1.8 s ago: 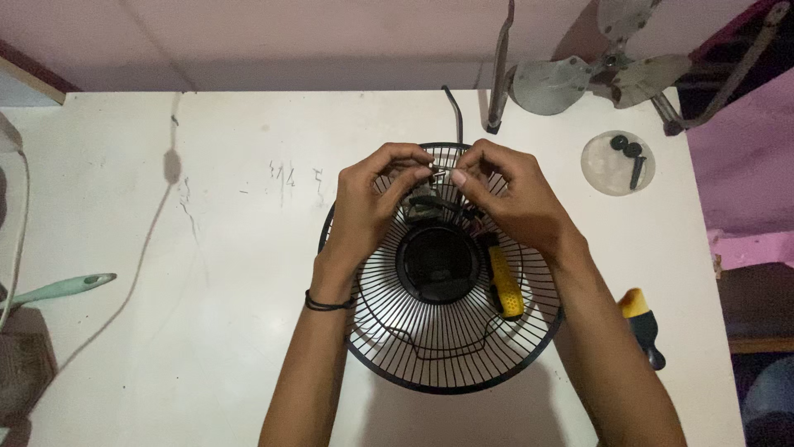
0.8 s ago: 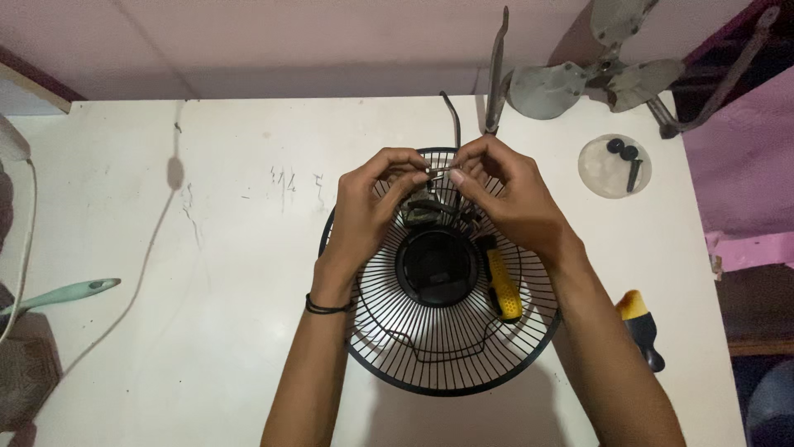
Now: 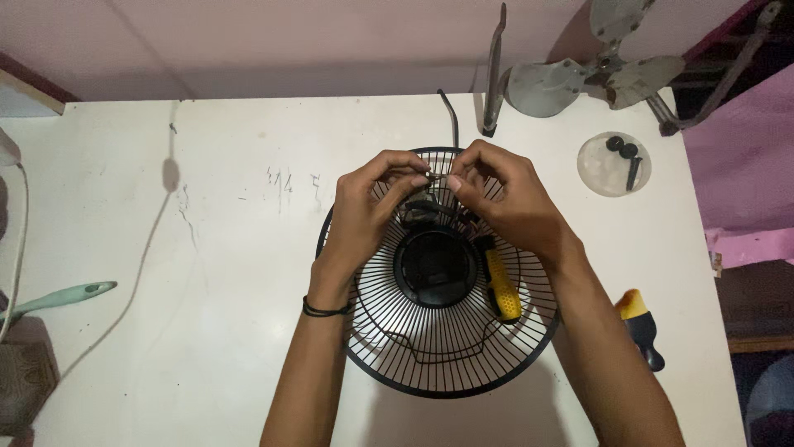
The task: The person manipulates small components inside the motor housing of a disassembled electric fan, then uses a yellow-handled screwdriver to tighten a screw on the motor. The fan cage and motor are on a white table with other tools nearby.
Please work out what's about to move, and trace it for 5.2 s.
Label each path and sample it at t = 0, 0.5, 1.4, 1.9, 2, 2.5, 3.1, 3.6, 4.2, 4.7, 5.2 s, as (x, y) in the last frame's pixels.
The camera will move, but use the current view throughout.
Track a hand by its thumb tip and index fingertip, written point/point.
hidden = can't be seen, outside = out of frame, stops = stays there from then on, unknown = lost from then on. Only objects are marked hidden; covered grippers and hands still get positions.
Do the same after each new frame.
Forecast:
right hand: (447, 186)/(458, 186) (445, 188)/(457, 185) (448, 188)/(451, 170) (455, 177)/(453, 166) (455, 176)/(454, 168) (456, 170)/(461, 180) (459, 166)/(465, 186) (446, 179)/(453, 168) (453, 167)/(453, 168) (449, 175)/(448, 164) (456, 170)/(453, 167)

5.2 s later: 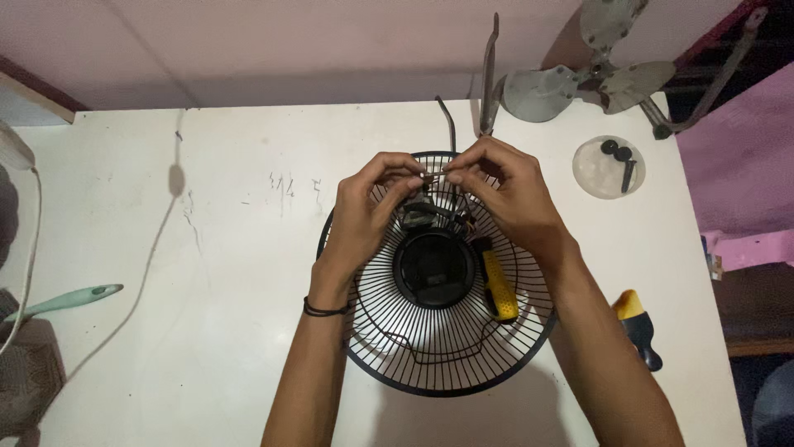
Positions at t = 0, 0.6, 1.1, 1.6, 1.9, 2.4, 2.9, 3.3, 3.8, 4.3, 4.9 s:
right hand: (452, 174)/(450, 171) (450, 173)/(448, 177) (451, 175)/(449, 175) (456, 168)/(460, 186) (458, 165)/(455, 164) (448, 182)/(451, 170) (449, 174)/(453, 172) (451, 172)/(453, 177) (452, 171)/(451, 187) (444, 191)/(447, 175) (447, 188)/(451, 165)

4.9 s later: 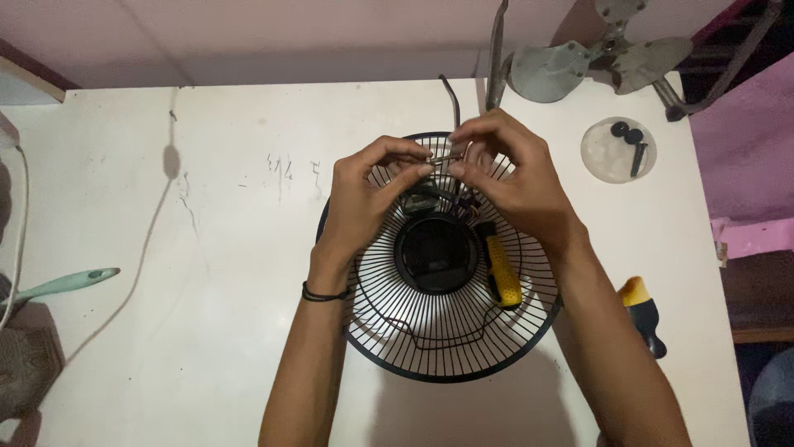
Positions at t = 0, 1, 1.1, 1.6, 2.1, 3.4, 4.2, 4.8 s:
left hand: (428, 171)/(427, 156) (425, 172)/(427, 159) (427, 174)/(427, 158) (427, 172)/(427, 159) (430, 180)/(428, 162) (387, 150)/(403, 184) (420, 161)/(418, 127) (432, 174)/(428, 163)
right hand: (453, 172)/(458, 148) (447, 167)/(452, 161) stops

